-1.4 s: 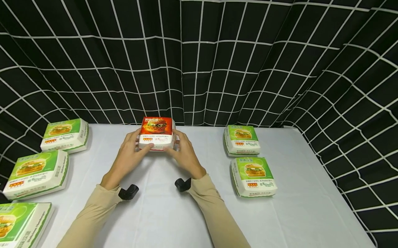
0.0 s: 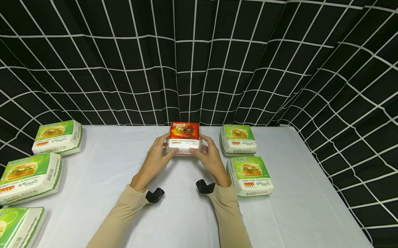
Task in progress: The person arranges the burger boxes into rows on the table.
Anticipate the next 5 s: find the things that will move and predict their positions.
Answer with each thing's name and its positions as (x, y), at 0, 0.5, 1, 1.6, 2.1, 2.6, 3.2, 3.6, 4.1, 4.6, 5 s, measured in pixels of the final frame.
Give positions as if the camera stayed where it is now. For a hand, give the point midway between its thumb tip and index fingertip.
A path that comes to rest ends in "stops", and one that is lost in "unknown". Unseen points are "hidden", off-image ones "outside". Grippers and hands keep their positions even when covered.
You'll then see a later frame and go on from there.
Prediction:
red burger box: (184, 138) (191, 141) (196, 140) (200, 139) stops
left hand: (177, 141) (184, 143) (187, 145) (191, 147) (192, 147) (191, 147) (190, 145) (185, 144) (174, 144) (162, 145) (143, 147)
right hand: (199, 142) (205, 143) (210, 143) (215, 142) (215, 142) (216, 141) (215, 137) (213, 136) (205, 137) (183, 145) (165, 154)

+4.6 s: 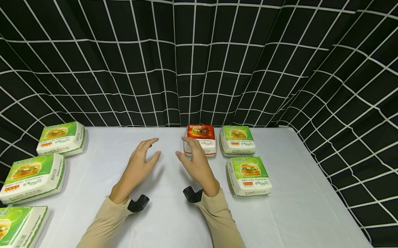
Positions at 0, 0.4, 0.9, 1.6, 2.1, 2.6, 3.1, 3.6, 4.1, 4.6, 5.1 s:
green burger box: (10, 231) (10, 231) (10, 231) (10, 231) (10, 231) (10, 231) (13, 230) (15, 229) (32, 226) (63, 208) (88, 196)
left hand: (162, 145) (144, 147) (121, 151) (87, 162) (56, 172) (23, 181) unknown
right hand: (183, 145) (166, 154) (143, 167) (111, 184) (91, 199) (79, 211) (69, 224) (56, 243) (62, 232) (87, 209) (111, 196)

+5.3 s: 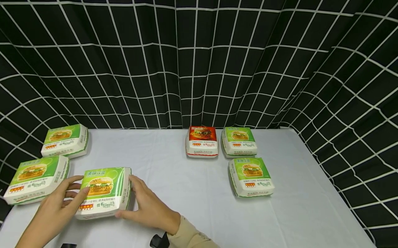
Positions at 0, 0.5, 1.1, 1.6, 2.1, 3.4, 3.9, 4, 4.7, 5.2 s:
green burger box: (104, 192) (129, 187) (149, 184) (168, 180) (180, 177) (202, 176) (206, 176) stops
left hand: (88, 182) (116, 180) (137, 177) (157, 178) (171, 176) (193, 181) (197, 181) (197, 182) (196, 181) (192, 179)
right hand: (124, 193) (147, 189) (167, 185) (186, 182) (196, 181) (218, 180) (222, 180) (223, 180) (223, 178) (218, 173)

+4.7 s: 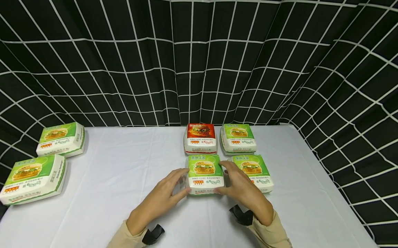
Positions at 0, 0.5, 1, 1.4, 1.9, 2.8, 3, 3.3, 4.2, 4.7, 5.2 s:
green burger box: (34, 179) (34, 179) (34, 179) (34, 179) (34, 179) (34, 179) (34, 179) (34, 179) (38, 180) (52, 181) (61, 179)
left hand: (194, 180) (190, 178) (171, 177) (149, 175) (123, 174) (78, 168) (64, 168) (44, 170) (24, 173) (41, 173) (51, 170)
right hand: (221, 176) (216, 171) (201, 171) (176, 177) (149, 179) (119, 178) (111, 179) (103, 181) (89, 185) (83, 188) (87, 186)

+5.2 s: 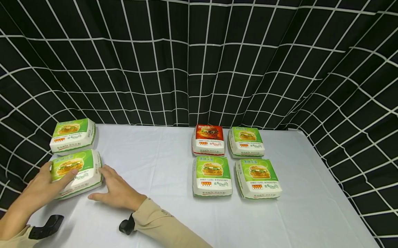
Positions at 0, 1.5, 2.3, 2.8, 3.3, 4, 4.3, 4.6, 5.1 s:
green burger box: (75, 174) (122, 154) (147, 146) (158, 143) (166, 142) (169, 141) stops
left hand: (64, 164) (112, 149) (138, 145) (150, 144) (158, 143) (160, 141) stops
right hand: (97, 181) (139, 162) (161, 154) (171, 151) (179, 150) (182, 148) stops

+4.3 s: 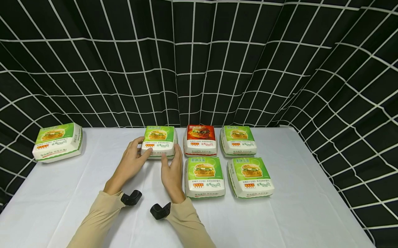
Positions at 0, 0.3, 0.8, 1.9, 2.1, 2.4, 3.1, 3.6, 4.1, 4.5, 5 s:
green burger box: (58, 142) (58, 142) (58, 142) (58, 142) (58, 142) (58, 142) (58, 142) (58, 142) (57, 142) (58, 142) (70, 145)
left hand: (151, 143) (151, 143) (151, 143) (127, 141) (116, 140) (95, 140) (55, 141) (43, 140) (37, 143) (43, 145) (58, 146)
right hand: (174, 149) (174, 149) (175, 148) (161, 147) (158, 148) (160, 151) (143, 147) (117, 150) (106, 153) (103, 157) (104, 158)

